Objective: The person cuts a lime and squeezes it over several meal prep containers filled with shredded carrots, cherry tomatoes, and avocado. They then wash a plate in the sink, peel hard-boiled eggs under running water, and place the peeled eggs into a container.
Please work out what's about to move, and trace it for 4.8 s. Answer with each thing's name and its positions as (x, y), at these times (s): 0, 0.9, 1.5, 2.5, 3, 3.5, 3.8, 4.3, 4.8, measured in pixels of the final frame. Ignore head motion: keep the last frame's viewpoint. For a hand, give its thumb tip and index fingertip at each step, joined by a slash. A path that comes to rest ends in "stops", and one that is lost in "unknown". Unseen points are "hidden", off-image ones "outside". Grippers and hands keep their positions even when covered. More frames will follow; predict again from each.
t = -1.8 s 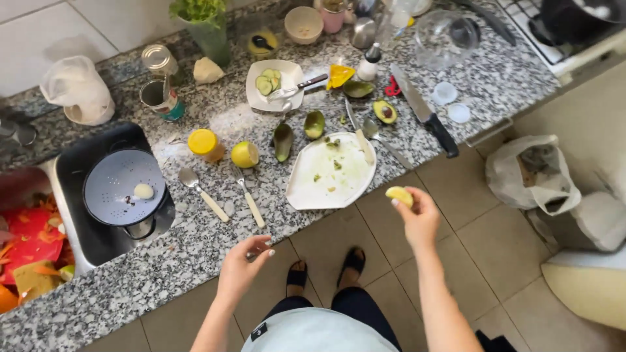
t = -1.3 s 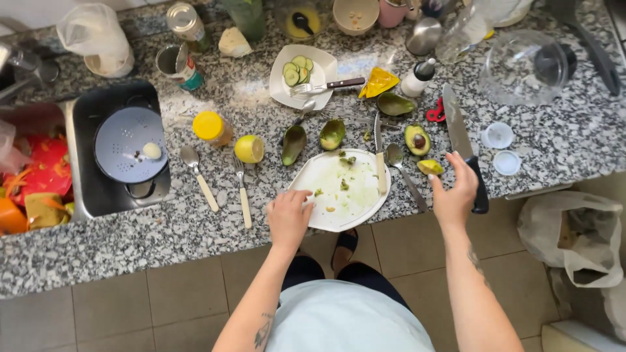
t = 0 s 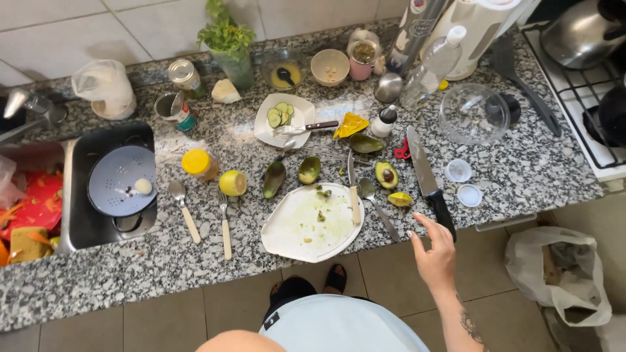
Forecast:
left hand: outside/(354, 332) (288, 220)/(281, 220) outside outside outside (310, 333)/(333, 323) outside outside outside
right hand: (414, 235)/(414, 216) (413, 347)/(408, 330) outside outside outside outside outside outside outside

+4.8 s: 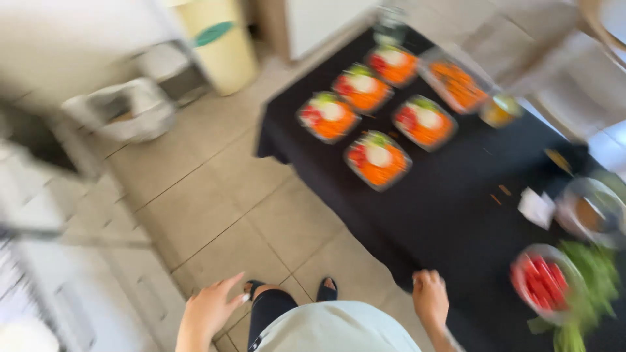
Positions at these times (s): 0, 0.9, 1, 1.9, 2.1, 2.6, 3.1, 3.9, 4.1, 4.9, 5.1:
all-metal spoon: outside outside outside outside (10, 291) outside outside outside outside outside outside
left hand: (243, 293)/(242, 274) outside outside outside outside outside outside outside outside outside outside
right hand: (416, 283)/(416, 277) (160, 257)/(157, 258) (118, 262)/(117, 263) outside outside outside outside outside outside outside outside

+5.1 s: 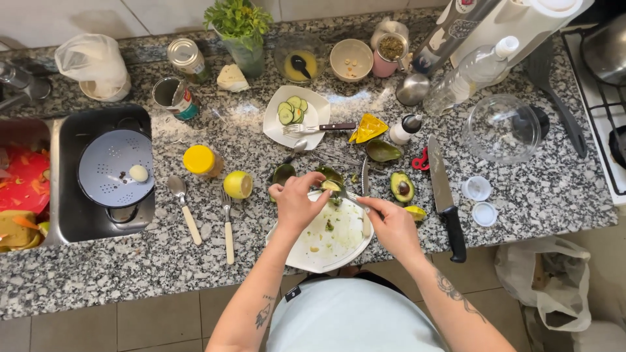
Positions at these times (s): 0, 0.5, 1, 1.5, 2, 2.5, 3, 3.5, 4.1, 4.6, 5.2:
all-metal spoon: (350, 198) (388, 208) (407, 232) (387, 227) (377, 193) (372, 183) (359, 205) (389, 222) stops
scooped avocado shell: (331, 179) (334, 175) (334, 175) (332, 183) (320, 221) (325, 233) stops
dark avocado shell: (383, 151) (383, 151) (383, 151) (383, 151) (383, 151) (383, 151) (383, 151) (383, 151) (356, 162) (317, 217) (317, 217)
left hand: (329, 191)/(324, 179) (335, 203)/(330, 191) (455, 285)/(455, 243) (321, 175)/(318, 167) (323, 202)/(319, 195) (345, 186)/(342, 177) (329, 191)/(322, 179) (372, 158)/(370, 155) (343, 159)/(348, 148) (296, 221)/(293, 208) (233, 218)/(228, 185)
right hand: (370, 211)/(357, 200) (407, 228)/(397, 213) (423, 252)/(417, 239) (399, 245)/(396, 241) (390, 219)/(384, 203) (385, 207)/(380, 190) (378, 226)/(369, 212) (409, 246)/(401, 228) (428, 239)/(426, 225) (412, 225)/(414, 200) (418, 221)/(415, 197)

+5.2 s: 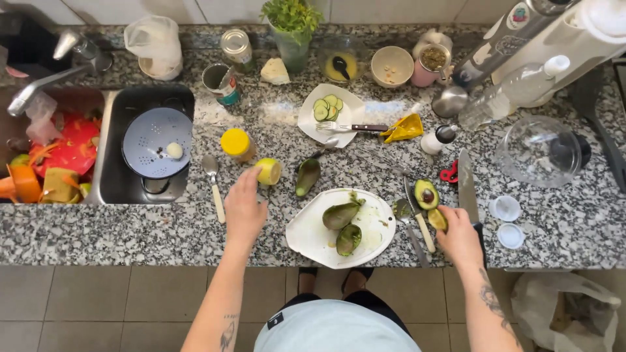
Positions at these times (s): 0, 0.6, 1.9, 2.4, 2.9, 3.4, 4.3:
small squeezed lemon piece: (437, 219) (439, 213) (420, 96) stops
large cut lemon: (268, 171) (272, 166) (383, 109) stops
white plastic plate: (340, 228) (340, 228) (340, 228) (338, 227) (341, 225) (344, 224) outside
all-metal spoon: (412, 232) (412, 232) (412, 232) (408, 224) (397, 224) (389, 225) outside
scooped avocado shell: (348, 240) (348, 240) (348, 240) (348, 240) (344, 236) (345, 236) outside
dark avocado shell: (340, 215) (340, 215) (340, 215) (340, 215) (338, 213) (341, 211) (478, 334)
left hand: (262, 201)/(262, 168) (270, 178)/(289, 145) (291, 200)/(290, 189) (294, 214)/(294, 211) (298, 211)/(292, 218) (301, 211)/(296, 218) (456, 304)/(447, 303)
right hand: (441, 233)/(441, 209) (429, 217)/(441, 208) (410, 203)/(410, 197) (410, 239)/(418, 233) (394, 250)/(401, 232) (396, 253)/(394, 238) outside

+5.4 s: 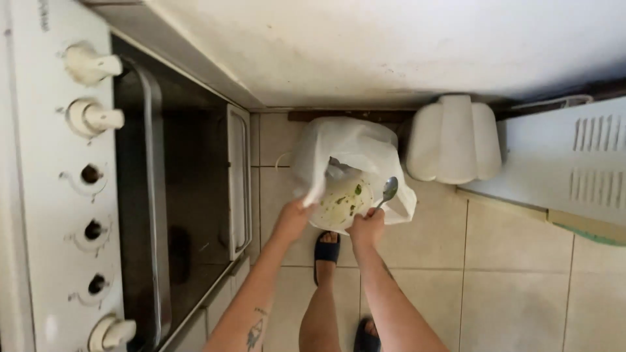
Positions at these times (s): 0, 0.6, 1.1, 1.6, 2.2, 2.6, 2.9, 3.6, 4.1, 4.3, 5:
white plastic plate: (344, 200) (354, 202) (358, 206) (394, 234) outside outside outside outside outside outside outside
all-metal spoon: (383, 198) (396, 198) (405, 205) (459, 259) outside outside outside outside outside outside outside
white plastic trash bag: (347, 166) (346, 153) (349, 155) (352, 159) (307, 320) (307, 320) (307, 320) hidden hidden hidden hidden
left hand: (317, 204)/(314, 196) (331, 180)/(327, 167) (329, 201)/(333, 180) (325, 201)/(325, 177) outside outside outside outside outside outside outside
right hand: (361, 213)/(369, 212) (375, 219)/(384, 221) (382, 228)/(390, 229) (421, 267)/(433, 278) outside outside outside outside outside outside outside

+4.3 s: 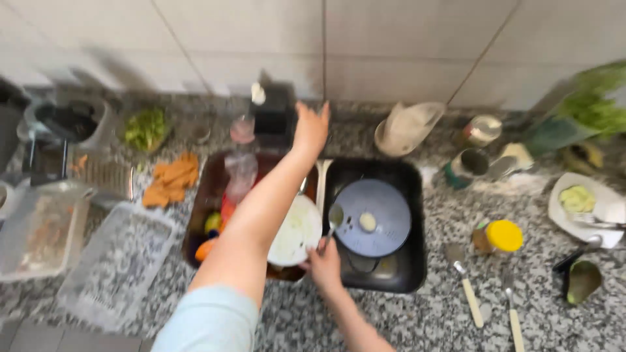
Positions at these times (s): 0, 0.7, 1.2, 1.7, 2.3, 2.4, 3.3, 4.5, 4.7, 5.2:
white plastic plate: (291, 230) (270, 209) (268, 208) (268, 209) (266, 203) (265, 202) (286, 203) (289, 215) (279, 203) (261, 194)
all-metal spoon: (332, 228) (305, 217) (305, 210) (300, 213) hidden hidden hidden hidden hidden hidden
left hand: (322, 124)/(327, 104) (313, 206)/(313, 214) (312, 194)/(315, 201) (301, 188)/(310, 192) (273, 234)/(287, 210) (282, 233)/(294, 208) (301, 203)/(298, 186) (293, 199)/(286, 191) (300, 211)/(295, 188) (232, 212)/(230, 206)
right hand: (308, 248)/(318, 248) (300, 219)/(293, 225) (299, 220)/(293, 227) (295, 218)/(290, 228) (298, 193)/(316, 192) (289, 192)/(301, 194) (311, 191)/(313, 193) (311, 201)/(312, 203) (308, 192)/(309, 193) (302, 190)/(303, 204)

